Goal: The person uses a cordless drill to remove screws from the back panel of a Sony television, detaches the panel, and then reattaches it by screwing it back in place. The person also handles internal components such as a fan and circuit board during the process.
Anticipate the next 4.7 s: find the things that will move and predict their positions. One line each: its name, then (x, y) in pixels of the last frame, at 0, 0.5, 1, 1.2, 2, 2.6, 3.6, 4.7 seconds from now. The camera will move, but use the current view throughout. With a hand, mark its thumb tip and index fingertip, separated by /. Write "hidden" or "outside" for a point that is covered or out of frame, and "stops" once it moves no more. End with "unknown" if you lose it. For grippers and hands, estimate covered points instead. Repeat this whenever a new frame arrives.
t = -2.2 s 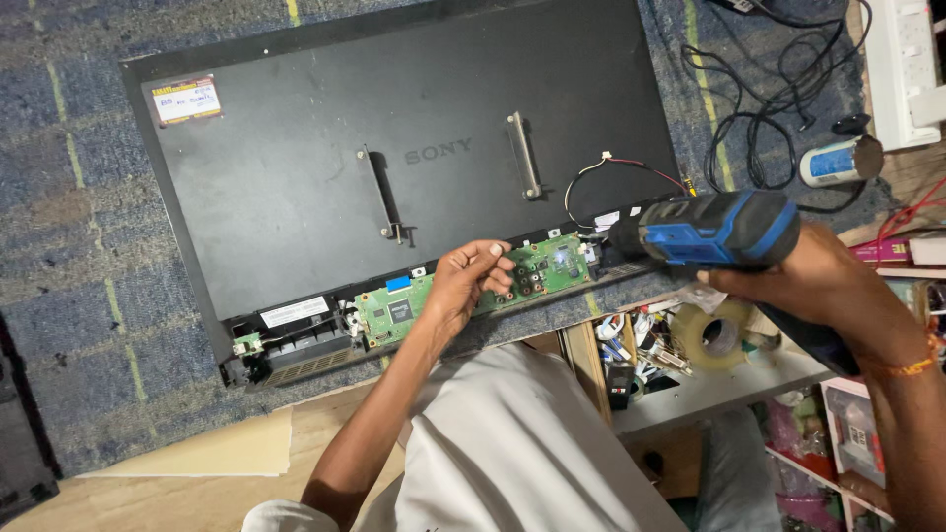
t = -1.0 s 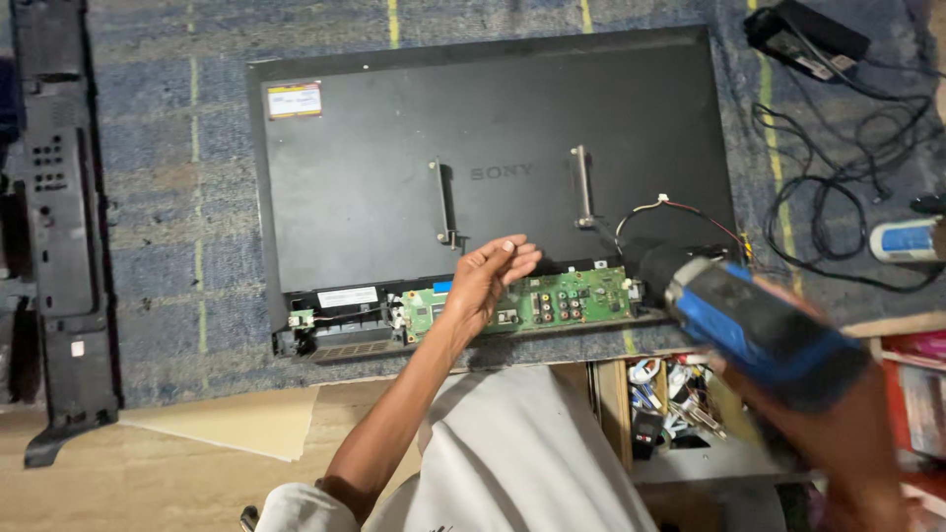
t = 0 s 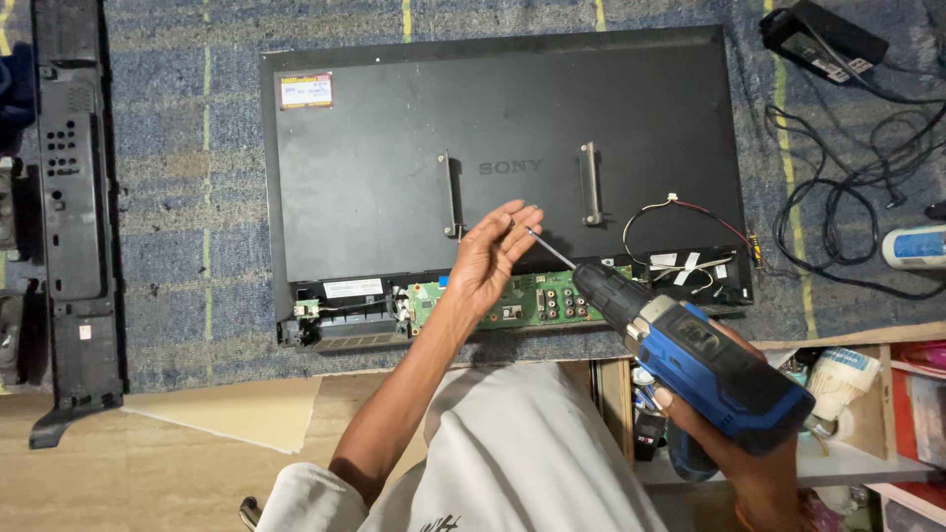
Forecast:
blue and black cordless drill: (698, 362) (700, 360) (718, 365) (753, 380) (740, 408) (702, 363) (734, 361) (717, 375)
small screw: (528, 229) (521, 234) (539, 249) (568, 249) hidden hidden hidden hidden
left hand: (505, 216)/(518, 204) (511, 217)/(520, 229) (531, 225)/(544, 245) (509, 226)/(532, 233) (514, 231)/(531, 229) (528, 242)/(548, 250) (524, 241)/(542, 241) (547, 236)/(556, 252)
right hand: (662, 401)/(703, 333) (665, 401)/(701, 335) (686, 407)/(702, 370) (707, 414)/(727, 380) (721, 448)/(746, 432) (708, 405)/(714, 328) (724, 406)/(700, 326) (683, 405)/(722, 342)

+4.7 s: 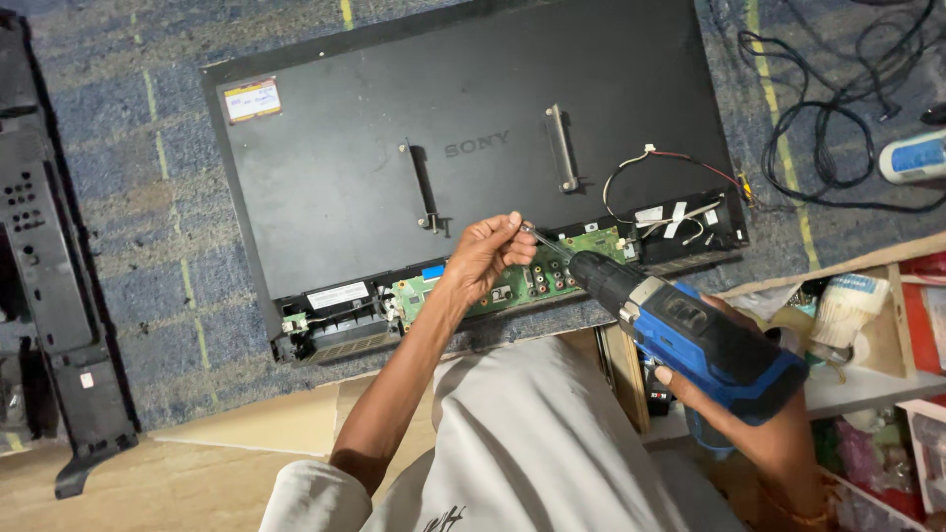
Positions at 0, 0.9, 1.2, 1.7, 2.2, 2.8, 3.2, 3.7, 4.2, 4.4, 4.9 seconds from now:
blue and black cordless drill: (695, 340) (795, 387) (789, 376) (766, 330) (749, 300) (679, 221) (493, 176) (480, 199) (499, 184) (503, 189) (510, 188)
left hand: (512, 215)/(525, 230) (643, 315)/(660, 307) (643, 312)/(656, 303) (644, 332)/(663, 327) (468, 240)/(484, 239) (351, 321)/(355, 312) (381, 382)/(380, 372) (266, 369)/(261, 368) (202, 363)/(199, 364) (218, 360)/(213, 365) (200, 317)/(190, 320)
right hand: (665, 374)/(697, 305) (756, 429)/(779, 390) (755, 419)/(777, 389) (789, 388)/(811, 354) (752, 346)/(745, 276) (655, 269)/(661, 185) (527, 196)/(486, 151) (517, 195)/(472, 177) (521, 202)/(503, 157) (524, 206)/(504, 157) (536, 207)/(514, 164)

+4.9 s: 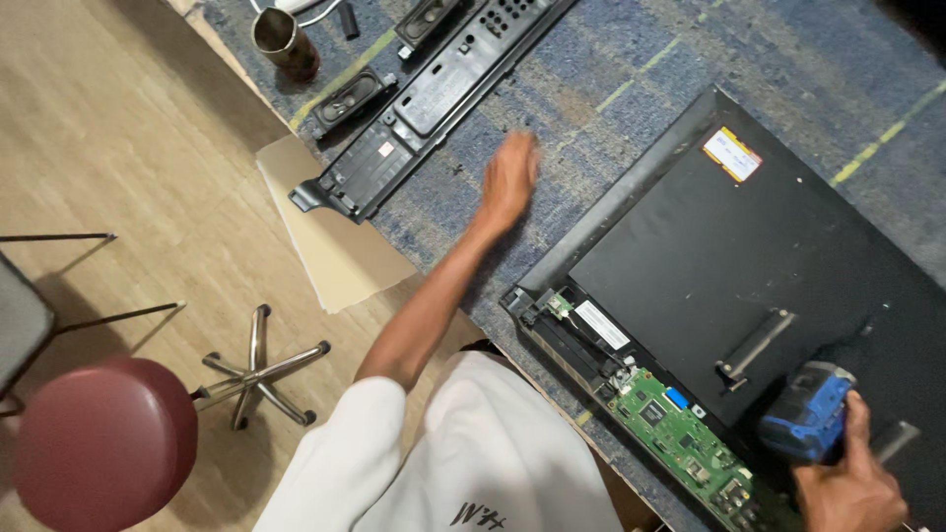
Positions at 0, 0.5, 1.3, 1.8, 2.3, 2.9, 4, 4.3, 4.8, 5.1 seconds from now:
blue and black cordless drill: (809, 409) (856, 415) (817, 503) outside outside outside outside outside outside outside
small screw: hidden hidden (770, 277) (798, 315) hidden hidden hidden hidden hidden hidden
left hand: (539, 152)/(532, 142) (569, 106)/(558, 106) (769, 249)/(769, 261) (803, 298)/(805, 313) (757, 314)/(750, 333) (752, 306)/(747, 327) (765, 306)/(759, 326) (766, 308)/(760, 329) (711, 300)/(711, 317) (730, 379)/(732, 389)
right hand: (798, 441)/(851, 413) (823, 434)/(904, 419) (770, 510)/(876, 500) (788, 531)/(871, 526) outside outside outside/(861, 500) outside/(862, 499) outside (893, 528)/outside

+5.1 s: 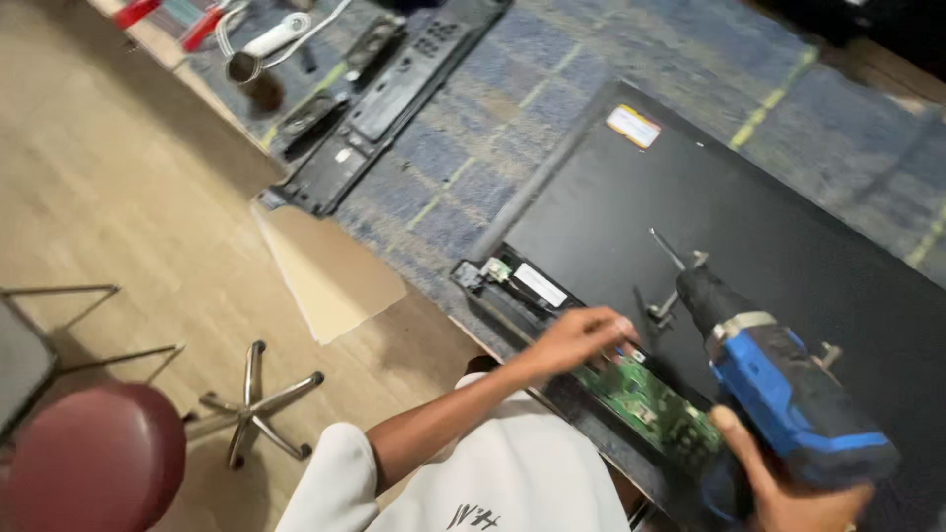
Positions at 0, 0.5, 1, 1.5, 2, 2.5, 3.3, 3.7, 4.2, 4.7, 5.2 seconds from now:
blue and black cordless drill: (776, 387) (681, 252) (679, 195) (695, 189) (694, 194) (651, 307) (611, 359) (572, 378) (602, 392) (551, 318) (545, 295)
left hand: (618, 328)/(627, 340) (620, 315)/(595, 275) (639, 246)/(613, 213) (521, 201)/(523, 201) (454, 203)/(447, 202) (442, 265)/(455, 269) (460, 267)/(474, 271) (457, 255)/(473, 258) (500, 306)/(511, 308) (476, 290)/(489, 289) (477, 286)/(489, 285)
right hand: (728, 419)/(769, 372) (677, 251)/(655, 250) (660, 235)/(665, 227) (659, 226)/(658, 233) (667, 212)/(666, 213) (637, 340)/(639, 311) (592, 400)/(616, 370) (547, 409)/(579, 359) (568, 422)/(593, 391) (534, 352)/(557, 313) (522, 325)/(552, 278)

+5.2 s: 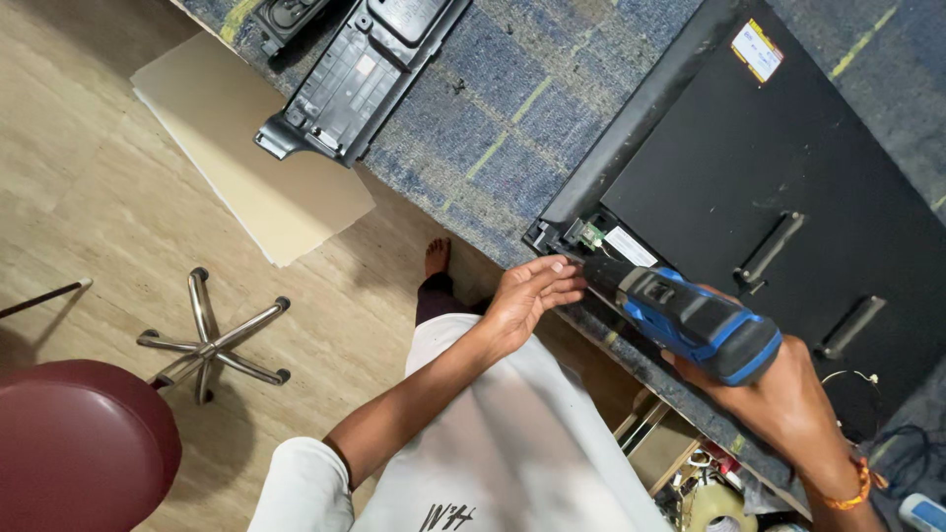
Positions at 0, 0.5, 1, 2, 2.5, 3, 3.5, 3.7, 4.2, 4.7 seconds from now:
blue and black cordless drill: (692, 321) (679, 320) (672, 303) (634, 369) (591, 378) (677, 441) outside outside outside outside
small screw: hidden hidden hidden hidden hidden hidden (741, 333) (760, 376) (787, 440) hidden
left hand: (557, 265)/(566, 262) (553, 268)/(567, 269) (508, 259)/(519, 258) (475, 123)/(471, 119) outside (660, 146)/(659, 146) (747, 324)/(743, 328) (770, 371)/(761, 375) (800, 433)/(786, 438) (775, 502)/(771, 503)
right hand: (667, 356)/(694, 297) (669, 366)/(685, 291) (682, 347)/(674, 279) (607, 404)/(646, 338) (568, 411)/(621, 363) (638, 441)/(698, 429) outside outside outside outside

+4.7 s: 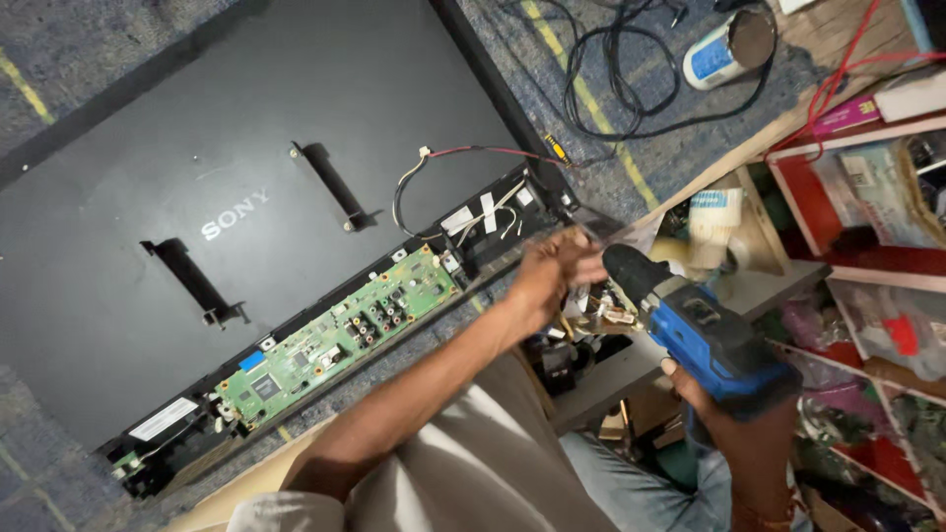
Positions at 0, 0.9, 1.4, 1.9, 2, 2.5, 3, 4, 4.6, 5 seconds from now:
blue and black cordless drill: (707, 337) (674, 258) (669, 214) (654, 198) (650, 192) (345, 85) (353, 96) (110, 308) stops
thin speaker wire with white connector: hidden hidden hidden hidden hidden hidden hidden (182, 477) (182, 477) (186, 432)
left hand: (580, 239)/(588, 235) (584, 246)/(592, 237) (597, 304)/(611, 297) (585, 307)/(589, 312) (570, 301)/(572, 314) (416, 292)/(427, 285) (226, 455)/(235, 438) outside outside/(122, 497) outside
right hand: (669, 370)/(692, 341) (679, 318)/(691, 256) (689, 267)/(723, 231) (676, 251)/(693, 209) (677, 241)/(691, 193) (404, 83)/(323, 51) (376, 104)/(331, 89) (241, 375)/(227, 362) (236, 429)/(215, 420) (225, 405)/(226, 398)

